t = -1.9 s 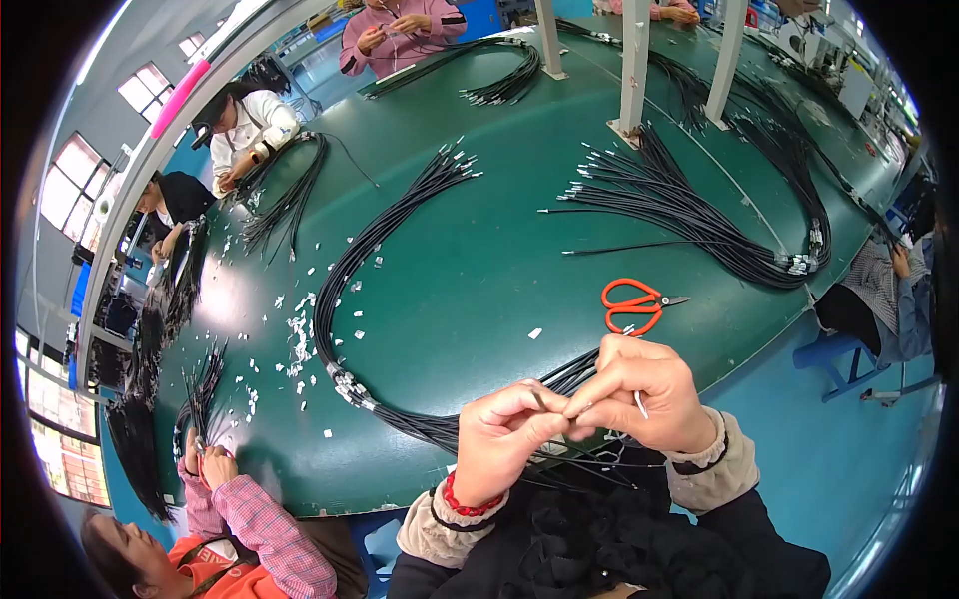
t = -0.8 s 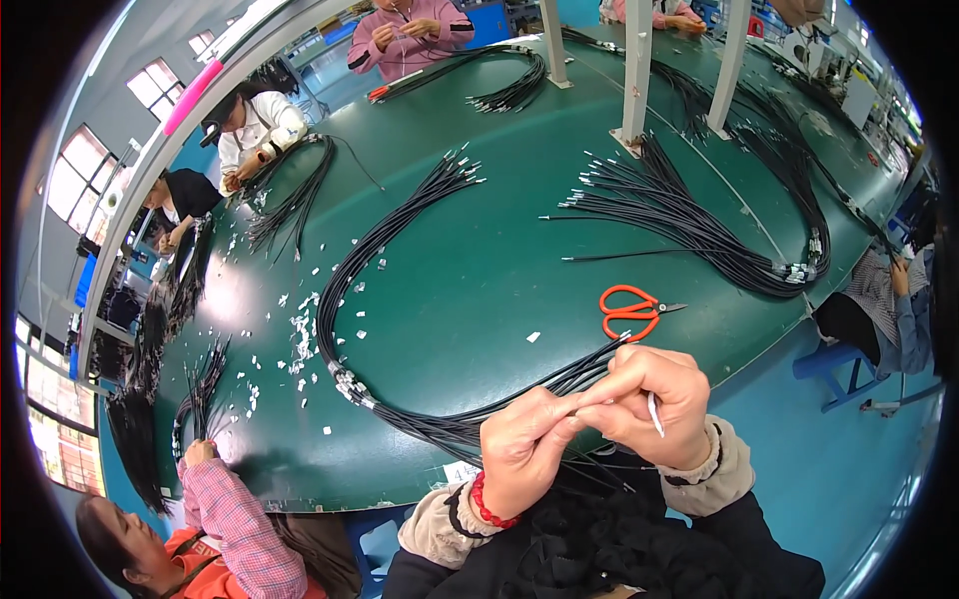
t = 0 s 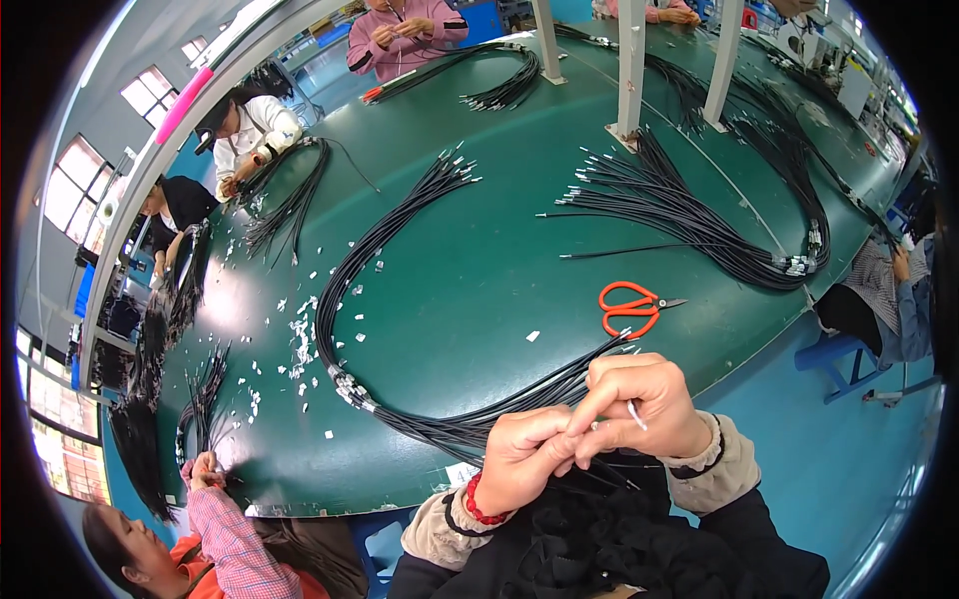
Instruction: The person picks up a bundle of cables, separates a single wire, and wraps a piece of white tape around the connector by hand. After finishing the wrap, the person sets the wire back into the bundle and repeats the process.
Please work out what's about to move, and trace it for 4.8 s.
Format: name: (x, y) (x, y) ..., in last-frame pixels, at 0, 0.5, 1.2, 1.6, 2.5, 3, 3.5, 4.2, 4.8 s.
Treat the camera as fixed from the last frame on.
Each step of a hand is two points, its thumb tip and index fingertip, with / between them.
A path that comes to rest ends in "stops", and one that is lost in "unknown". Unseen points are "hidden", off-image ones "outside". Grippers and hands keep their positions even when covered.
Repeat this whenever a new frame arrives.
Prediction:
black cable with metal connector: (577, 436) (569, 438) (560, 402) (569, 398) (578, 397) (578, 399) (572, 408) (582, 413) (592, 414)
left hand: (578, 430)/(590, 430) (571, 435)/(581, 428) (554, 414)/(556, 399) (561, 412)/(561, 391) (568, 410)/(563, 393) (567, 414)/(563, 403) (562, 419)/(547, 409) (574, 423)/(558, 417) (575, 425)/(574, 409)
right hand: (578, 439)/(574, 419) (565, 447)/(574, 428) (586, 429)/(574, 382) (589, 447)/(607, 403) (563, 423)/(591, 400) (557, 427)/(580, 402) (555, 430)/(576, 391) (580, 420)/(588, 405) (591, 413)/(599, 398)

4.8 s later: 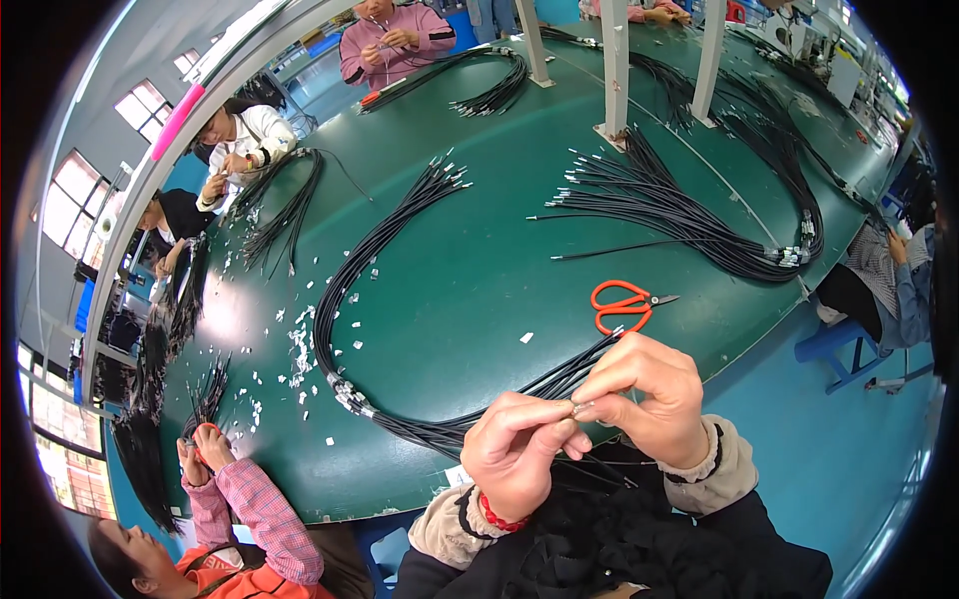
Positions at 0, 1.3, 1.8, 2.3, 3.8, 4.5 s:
black cable with metal connector: (578, 409) (579, 426) (571, 415) (569, 403) (577, 400) (582, 437)
left hand: (563, 421)/(560, 405) (570, 431)/(557, 422) (563, 430)/(561, 414) (560, 419)/(553, 404) (552, 408)/(557, 399) (571, 446)/(573, 436)
right hand: (577, 408)/(585, 392) (579, 433)/(592, 415) (566, 420)/(573, 404) (573, 412)/(581, 395) (575, 415)/(587, 400) (584, 437)/(581, 422)

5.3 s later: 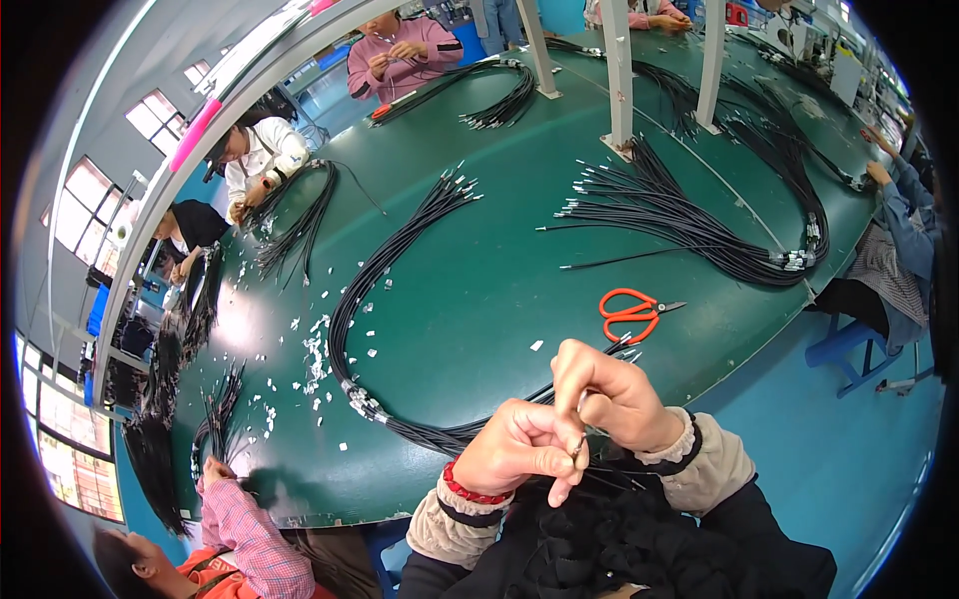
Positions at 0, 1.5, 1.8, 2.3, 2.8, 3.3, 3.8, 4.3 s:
black cable with metal connector: (578, 448) (612, 443) (611, 471) (625, 456) (635, 449) (640, 467) stops
small bunch of black cables: hidden hidden hidden hidden hidden (588, 379) (594, 393) (614, 398)
thin white tape strip: hidden (648, 434) (647, 462) (722, 433) (685, 456) (705, 457) (699, 422) (670, 430)
left hand: (569, 467)/(576, 463) (577, 458)/(582, 448) (580, 471)/(584, 461) (588, 469)/(583, 462) (595, 468)/(589, 457) (575, 424)/(569, 394) (571, 415)/(566, 394) (592, 413)/(584, 397)
right hand: (578, 440)/(566, 423) (598, 485)/(602, 451) (592, 481)/(587, 459) (663, 498)/(643, 417) (626, 485)/(632, 443) (668, 495)/(661, 455) (654, 441)/(653, 416) (656, 403)/(658, 395)

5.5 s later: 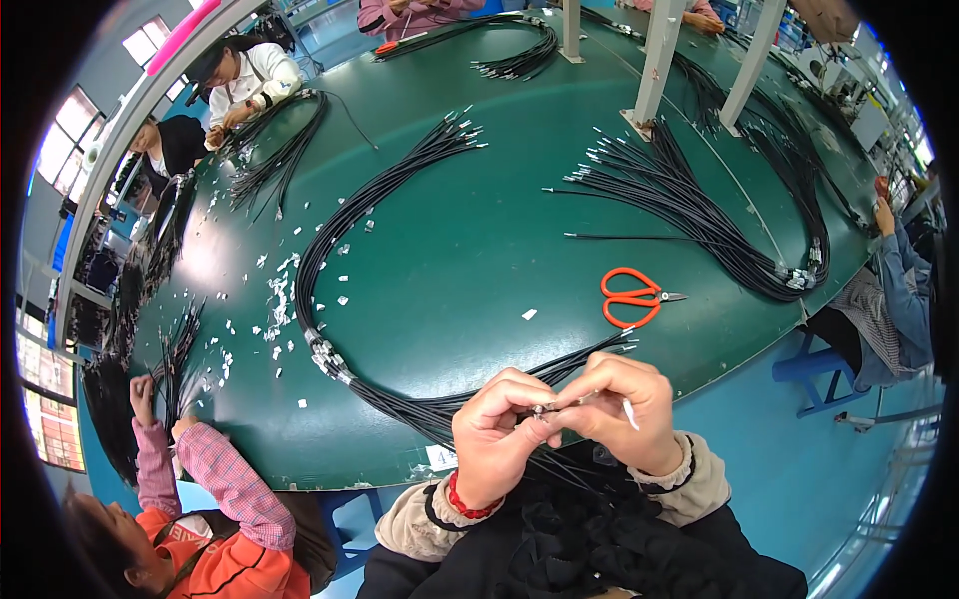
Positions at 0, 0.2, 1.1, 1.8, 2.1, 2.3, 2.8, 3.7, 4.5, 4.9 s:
small bunch of black cables: (541, 410) (541, 412) (534, 409) (540, 406) (540, 414) (544, 417) (555, 427) (544, 435) (544, 434) (545, 423)
thin white tape strip: (631, 413) (638, 412) (587, 397) hidden hidden hidden hidden hidden hidden hidden
left hand: (556, 414)/(553, 400) (554, 416)/(551, 404) (553, 418)/(544, 390) (550, 420)/(544, 395) (554, 422)/(552, 400) (561, 425)/(555, 402) (568, 426)/(563, 406) (558, 428)/(549, 422) (563, 427)/(561, 416) (561, 425)/(559, 407)
right hand: (561, 413)/(565, 397) (556, 424)/(566, 393) (565, 409)/(558, 356) (575, 408)/(580, 395) (580, 425)/(598, 410) (574, 445)/(604, 421) (566, 455)/(602, 420) (564, 422)/(578, 409) (566, 427)/(587, 412) (562, 421)/(573, 407)

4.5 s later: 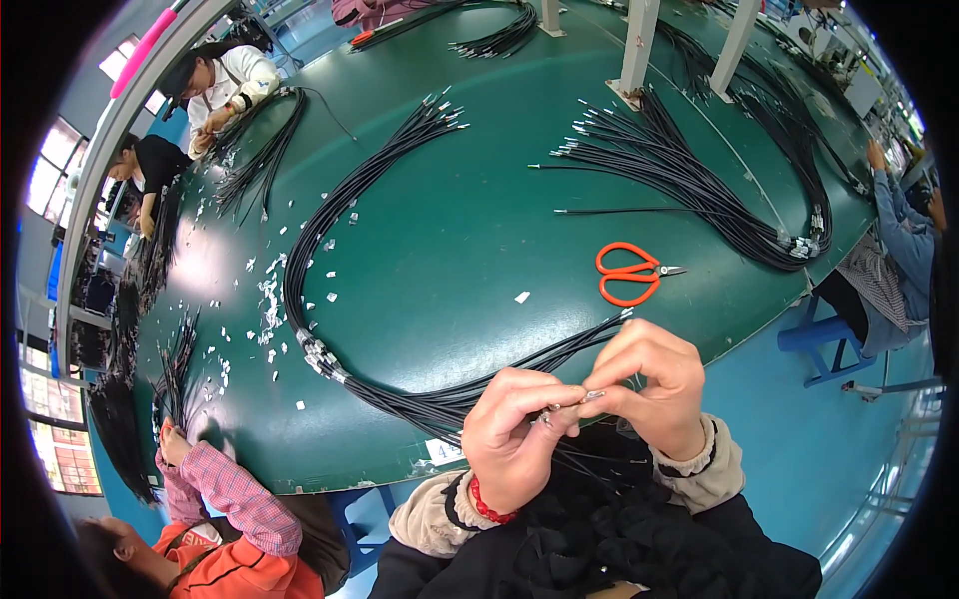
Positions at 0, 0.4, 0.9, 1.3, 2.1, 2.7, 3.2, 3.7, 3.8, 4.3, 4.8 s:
small bunch of black cables: (554, 410) (554, 399) (549, 398) (553, 402) (549, 398) (551, 395) (550, 394) (561, 408) (561, 408) (542, 379) (532, 385)
thin white tape strip: hidden hidden hidden hidden hidden hidden hidden hidden hidden (644, 373) (661, 418)
left hand: (573, 402)/(570, 390) (572, 400)/(567, 381) (562, 394)/(553, 380) (569, 405)/(569, 388) (567, 396)/(560, 377) (571, 395)/(565, 381) (574, 401)/(568, 388) (578, 414)/(575, 404) (580, 415)/(577, 405) (562, 387)/(564, 368) (549, 393)/(528, 381)
right hand: (576, 401)/(597, 384) (572, 395)/(582, 380) (570, 392)/(587, 382) (580, 395)/(587, 378) (579, 391)/(591, 380) (578, 391)/(587, 380) (579, 391)/(596, 384) (575, 400)/(579, 386) (577, 395)/(579, 380) (581, 405)/(593, 375) (598, 440)/(602, 403)

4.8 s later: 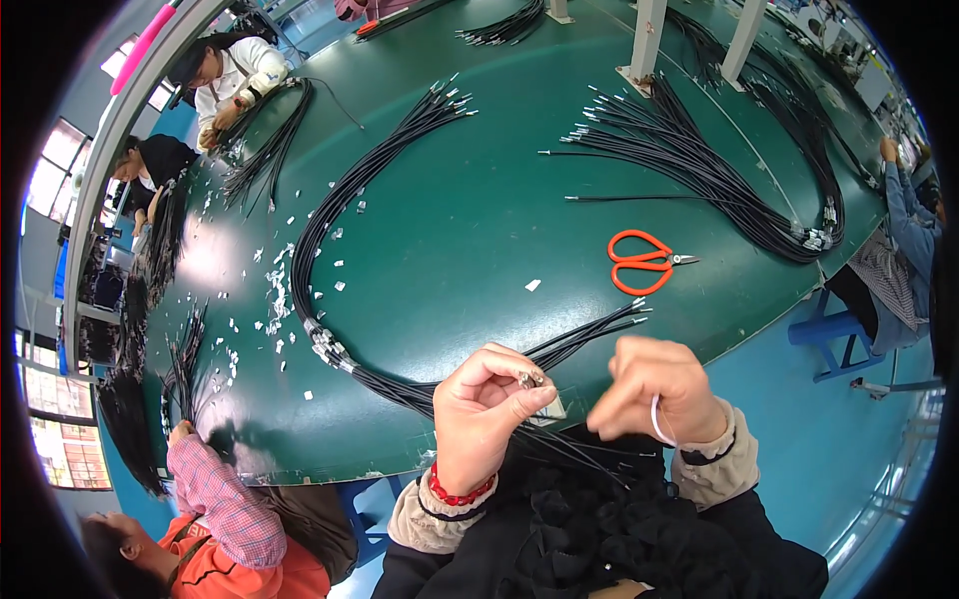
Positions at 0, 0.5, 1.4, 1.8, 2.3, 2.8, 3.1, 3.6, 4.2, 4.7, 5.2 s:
small bunch of black cables: (530, 380) (543, 402) (531, 428) (527, 427) (529, 418) (534, 421) (529, 418) (526, 412) (523, 414) (527, 425) (528, 433)
thin white tape strip: (658, 419) (631, 384) (631, 416) (648, 420) (617, 432) (611, 421) (626, 415) (599, 416) (599, 434) hidden hidden
left hand: (547, 389)/(526, 377) (565, 404)/(530, 391) (563, 426)/(542, 415) (561, 423)/(536, 413) (558, 407)/(541, 397) (557, 410)/(554, 399) (559, 411)/(550, 393) (554, 408)/(547, 390) (552, 410)/(545, 390) (556, 410)/(551, 395) (548, 414)/(550, 400)
right hand: (594, 438)/(599, 402) (562, 412)/(566, 377) (560, 437)/(551, 413) (561, 428)/(550, 412) (555, 418)/(549, 401) (555, 439)/(557, 382) (589, 446)/(586, 376) (608, 379)/(590, 369) (587, 409)/(596, 403) (561, 428)/(589, 411) (559, 413)/(579, 396)

